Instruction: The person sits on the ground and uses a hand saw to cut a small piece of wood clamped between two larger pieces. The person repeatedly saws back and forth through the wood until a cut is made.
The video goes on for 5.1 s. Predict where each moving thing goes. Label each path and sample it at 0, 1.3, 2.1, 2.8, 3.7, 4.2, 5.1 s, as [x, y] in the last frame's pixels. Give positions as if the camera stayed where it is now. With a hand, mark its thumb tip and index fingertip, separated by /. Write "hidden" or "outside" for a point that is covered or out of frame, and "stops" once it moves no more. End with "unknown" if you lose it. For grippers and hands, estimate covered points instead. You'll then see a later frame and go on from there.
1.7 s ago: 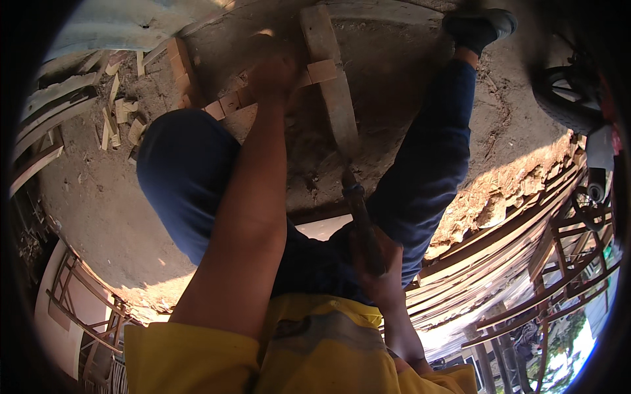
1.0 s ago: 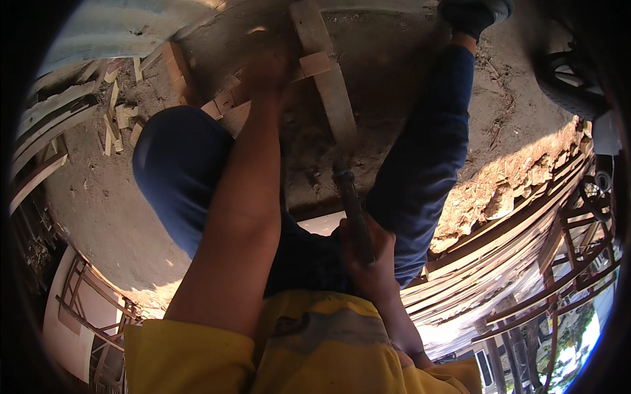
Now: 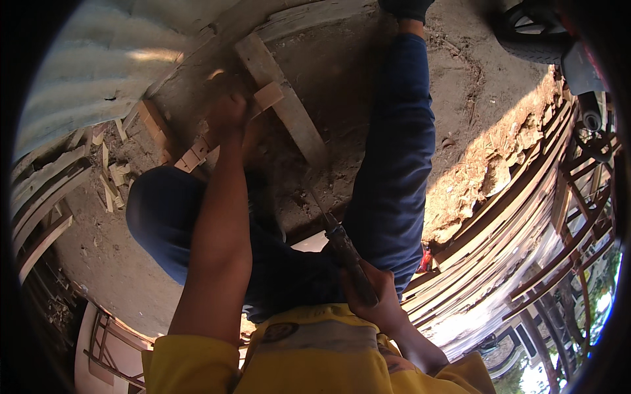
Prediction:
hand saw with dark handle: [328, 219] [285, 151] [299, 197] [296, 202] [311, 211] [295, 178] [325, 237]
right hand: [340, 270]/[339, 259] [303, 202]/[303, 195] [317, 257]/[320, 256] [312, 257]/[309, 237] [326, 258]/[323, 245] [313, 239]/[308, 217] [339, 290]/[338, 281]

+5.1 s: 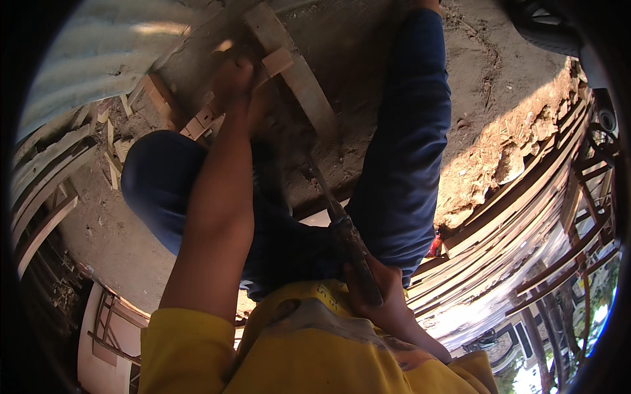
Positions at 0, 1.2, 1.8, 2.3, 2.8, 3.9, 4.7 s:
hand saw with dark handle: [333, 208] [288, 123] [330, 190] [290, 117] [316, 169] [300, 135] [298, 122]
right hand: [345, 266]/[345, 257] [311, 212]/[312, 204] [329, 234]/[333, 236] [308, 195]/[310, 194] [326, 218]/[325, 211] [320, 199]/[321, 181] [313, 172]/[318, 172]

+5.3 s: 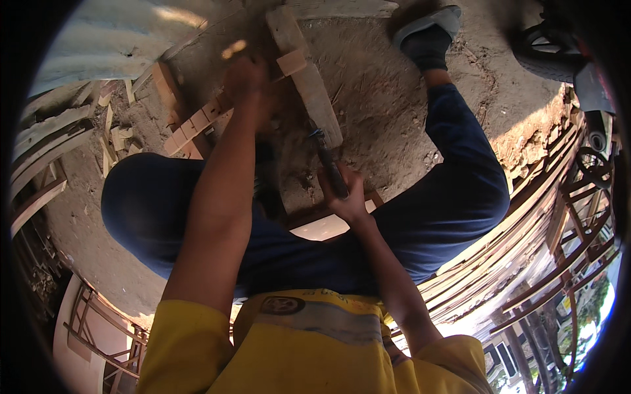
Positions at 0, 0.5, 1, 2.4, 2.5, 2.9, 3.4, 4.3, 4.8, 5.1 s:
hand saw with dark handle: [314, 130] [312, 125] [312, 130] [331, 212] [334, 213] [329, 202] [324, 167] [333, 222] [329, 197] [342, 233]
left hand: [257, 54]/[251, 66] [271, 82]/[258, 62] [272, 88]/[263, 70] [270, 87]/[261, 75] stops
right hand: [319, 173]/[324, 175] [318, 166]/[321, 168] [321, 175]/[328, 179] [333, 255]/[339, 261] [334, 256]/[339, 259] [339, 256]/[340, 252] [333, 231]/[334, 230] [338, 265]/[340, 259] [338, 256]/[338, 248] [341, 270]/[342, 268]

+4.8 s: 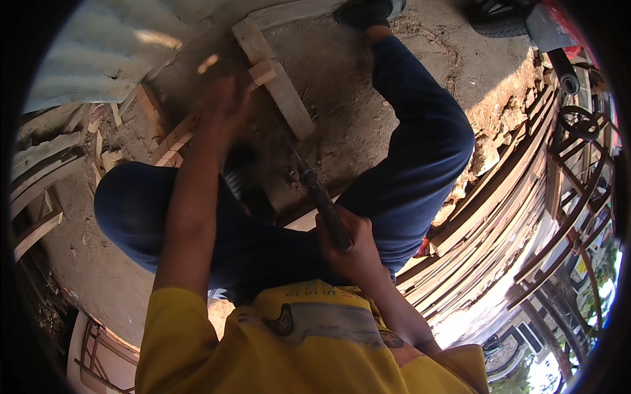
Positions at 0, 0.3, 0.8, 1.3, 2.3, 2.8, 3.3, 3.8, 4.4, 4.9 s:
hand saw with dark handle: [305, 170] [322, 203] [297, 147] [318, 195] [315, 197] [319, 202] [294, 173] [325, 203] [320, 201] [302, 181]
right hand: [322, 227]/[322, 220] [326, 241]/[328, 239] [313, 208]/[313, 205] [325, 236]/[327, 230] [330, 246]/[330, 245] [332, 263]/[332, 241] [318, 235]/[316, 218] [338, 263]/[339, 250] [331, 251]/[329, 234] [324, 245]/[321, 226]

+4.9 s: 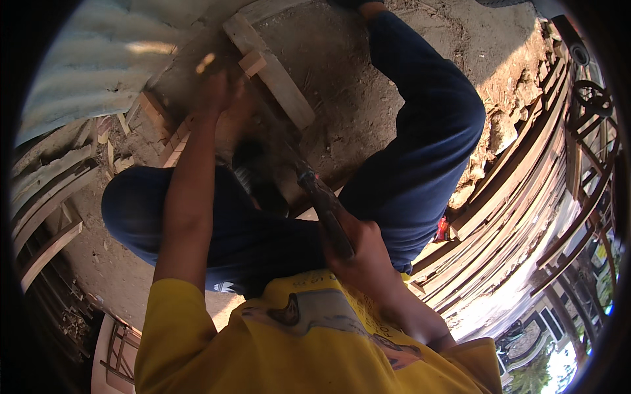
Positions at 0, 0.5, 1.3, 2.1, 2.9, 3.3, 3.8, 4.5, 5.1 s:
hand saw with dark handle: [302, 169] [308, 173] [323, 194] [295, 166] [326, 196] [321, 193] [301, 169] [324, 186] [297, 146]
right hand: [329, 235]/[324, 215] [328, 231]/[327, 218] [341, 247]/[342, 239] [322, 235]/[320, 219] [341, 248]/[336, 227] [343, 242]/[337, 220] [326, 231]/[322, 208] [333, 233]/[333, 222] [319, 202]/[321, 200]

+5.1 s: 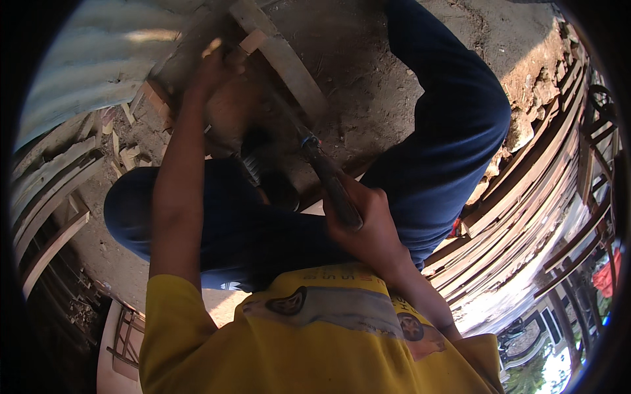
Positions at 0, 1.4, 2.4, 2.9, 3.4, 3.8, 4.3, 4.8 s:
hand saw with dark handle: [307, 139] [308, 103] [324, 169] [295, 131] [329, 178] [311, 154] [289, 135] [321, 166]
narrow wooden strip with saw cuts: [208, 86] [223, 79] [218, 88] [214, 88] stops
left hand: [241, 66]/[229, 51] [251, 55]/[243, 50] [253, 64]/[237, 63] [250, 65]/[233, 60] [251, 64]/[234, 60] [250, 64]/[234, 58] stops
right hand: [331, 200]/[332, 198] [345, 175]/[351, 177] [330, 211]/[338, 220] [319, 193]/[329, 205] [336, 219]/[344, 229] [321, 204]/[327, 209] [312, 202]/[324, 215] [328, 216]/[332, 218]

